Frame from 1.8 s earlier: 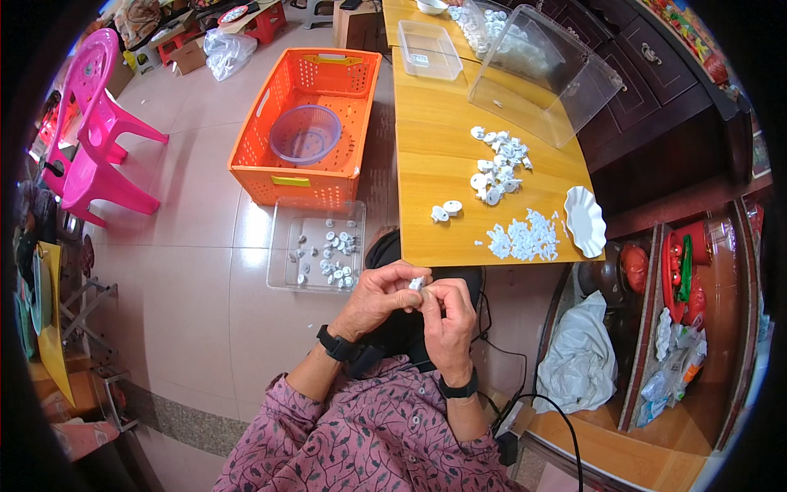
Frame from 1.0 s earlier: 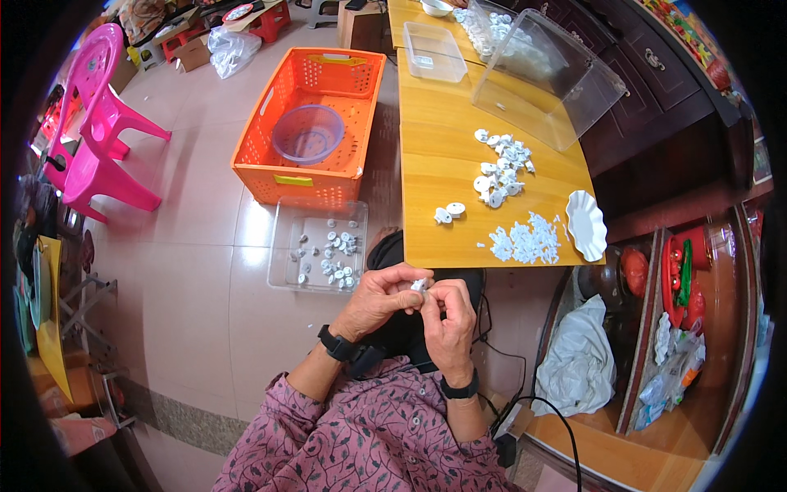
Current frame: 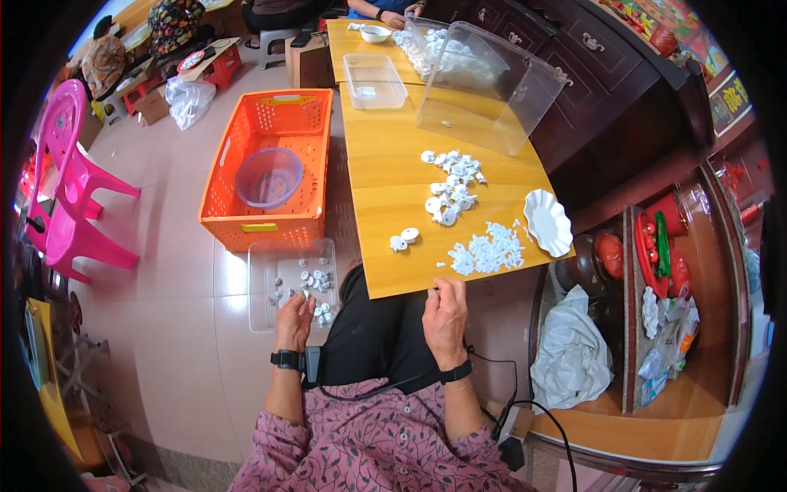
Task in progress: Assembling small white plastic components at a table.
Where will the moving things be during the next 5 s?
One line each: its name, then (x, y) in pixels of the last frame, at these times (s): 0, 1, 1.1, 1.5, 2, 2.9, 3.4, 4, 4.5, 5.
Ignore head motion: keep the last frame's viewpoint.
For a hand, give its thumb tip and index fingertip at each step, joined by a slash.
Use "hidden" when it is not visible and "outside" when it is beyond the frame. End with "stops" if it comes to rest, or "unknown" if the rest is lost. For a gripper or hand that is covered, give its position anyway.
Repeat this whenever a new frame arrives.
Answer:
white plastic disc component: (398, 244) (403, 246) (402, 246) (396, 262) (391, 285) (401, 296) (402, 299) stops
left hand: (300, 293)/(302, 291) (403, 252)/(396, 237) (402, 253)/(396, 241) (395, 266)/(387, 256) (390, 291)/(388, 276) (401, 307)/(401, 282) (400, 309)/(401, 284) (399, 312)/(400, 287) (400, 313)/(401, 291) (400, 314)/(403, 294)
right hand: (434, 293)/(436, 280) (427, 295)/(427, 285) (428, 295)/(426, 289) (427, 293)/(427, 288) (426, 294)/(425, 290) (417, 299)/(418, 291) (415, 299)/(417, 292) (413, 301)/(415, 292) (414, 303)/(415, 298) (414, 307)/(416, 300)

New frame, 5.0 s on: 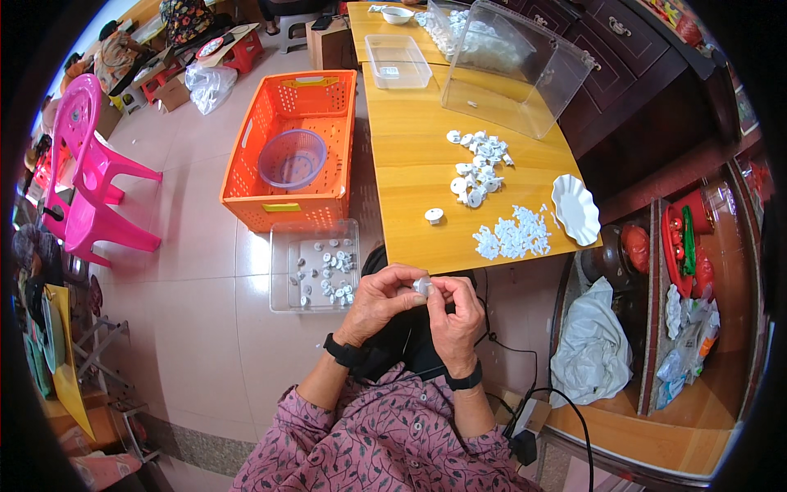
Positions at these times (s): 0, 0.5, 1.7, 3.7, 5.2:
white plastic disc component: (434, 215) (434, 215) (434, 215) (434, 215) (417, 257)
left hand: (420, 297)/(424, 276) (419, 301)/(422, 279) (418, 300)/(423, 279) (381, 255)/(383, 248) (420, 259)/(418, 253)
right hand: (435, 290)/(437, 283) (430, 292)/(434, 285) (432, 290)/(438, 287) (466, 258)/(466, 243) (467, 265)/(466, 254)

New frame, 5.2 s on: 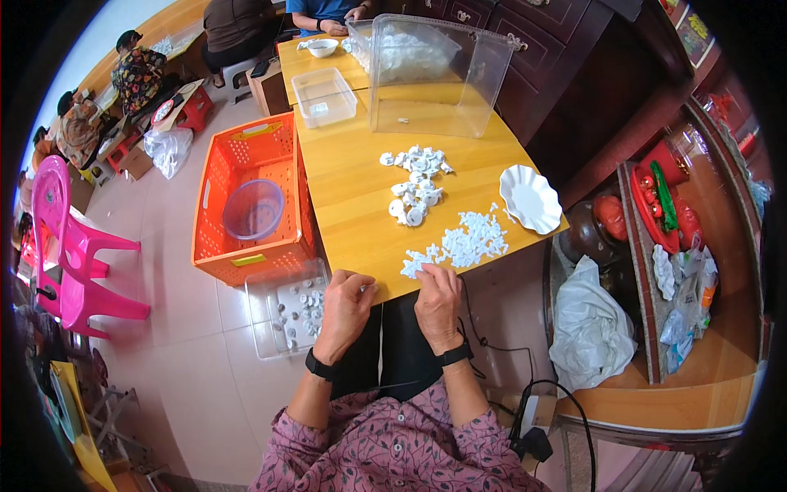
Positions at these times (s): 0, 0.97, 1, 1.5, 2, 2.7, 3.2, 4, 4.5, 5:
white plastic disc component: (365, 288) (383, 300) (383, 300) (383, 299) (383, 300) (381, 300) (383, 300) (387, 305) stops
small white plastic pin: hidden hidden hidden (420, 280) (418, 290) (413, 292) (404, 302) (405, 306) stops
left hand: (373, 288)/(370, 282) (371, 300)/(385, 290) (371, 301)/(385, 290) (372, 301)/(383, 292) (375, 303)/(385, 296) (371, 298)/(385, 292) (379, 307)/(384, 287) (394, 318)/(389, 293) stops
right hand: (424, 283)/(419, 272) (435, 281)/(431, 266) (436, 282)/(432, 268) (425, 294)/(423, 281) (425, 293)/(425, 290) (417, 293)/(420, 291) (411, 302)/(416, 293) (411, 308)/(419, 296) (408, 311)/(415, 299) (404, 312)/(413, 299)

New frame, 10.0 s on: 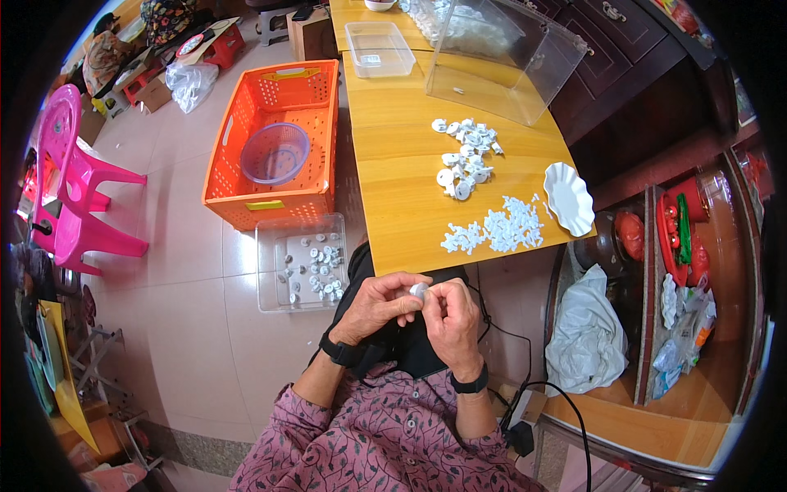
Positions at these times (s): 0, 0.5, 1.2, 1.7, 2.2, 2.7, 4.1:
white plastic disc component: (418, 292) (417, 294) (417, 295) (417, 295) (402, 292) hidden hidden
left hand: (418, 300)/(427, 281) (419, 306)/(427, 284) (420, 307)/(427, 285) (420, 309)/(427, 286) (404, 304)/(411, 282) (312, 253)/(315, 252) (424, 299)/(439, 292)
right hand: (428, 295)/(435, 295) (428, 295)/(435, 298) (429, 297)/(432, 298) (428, 298)/(429, 299) (412, 292)/(413, 293) (458, 270)/(460, 260) (465, 260)/(465, 240)

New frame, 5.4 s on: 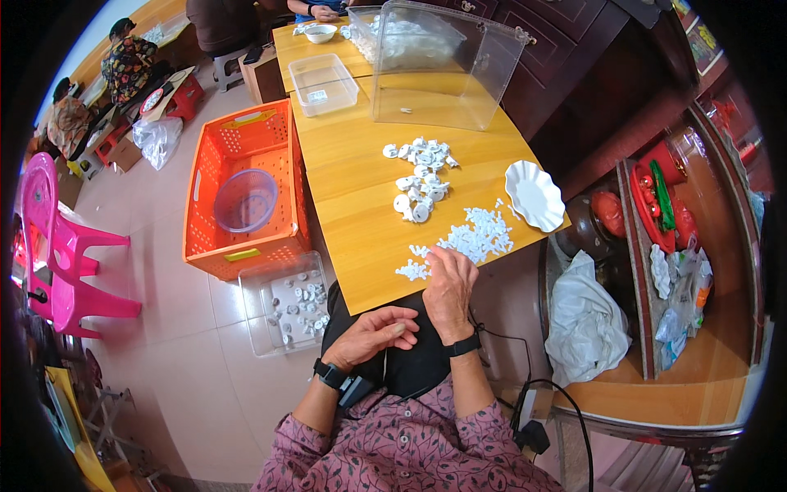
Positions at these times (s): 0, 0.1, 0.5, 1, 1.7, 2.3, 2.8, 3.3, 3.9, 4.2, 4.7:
white plastic disc component: (421, 213) (421, 213) (421, 213) (421, 213) (421, 213) (421, 213) (421, 213) (424, 221) (408, 311) (397, 324) (397, 324)
right hand: (434, 273)/(429, 253) (434, 273)/(429, 255) (430, 285)/(424, 269) (424, 284)/(420, 266) (428, 297)/(422, 280) (433, 288)/(427, 274) (432, 240)/(425, 212) (429, 225)/(429, 217) (419, 300)/(416, 298) (405, 318)/(405, 317) (434, 286)/(433, 277)

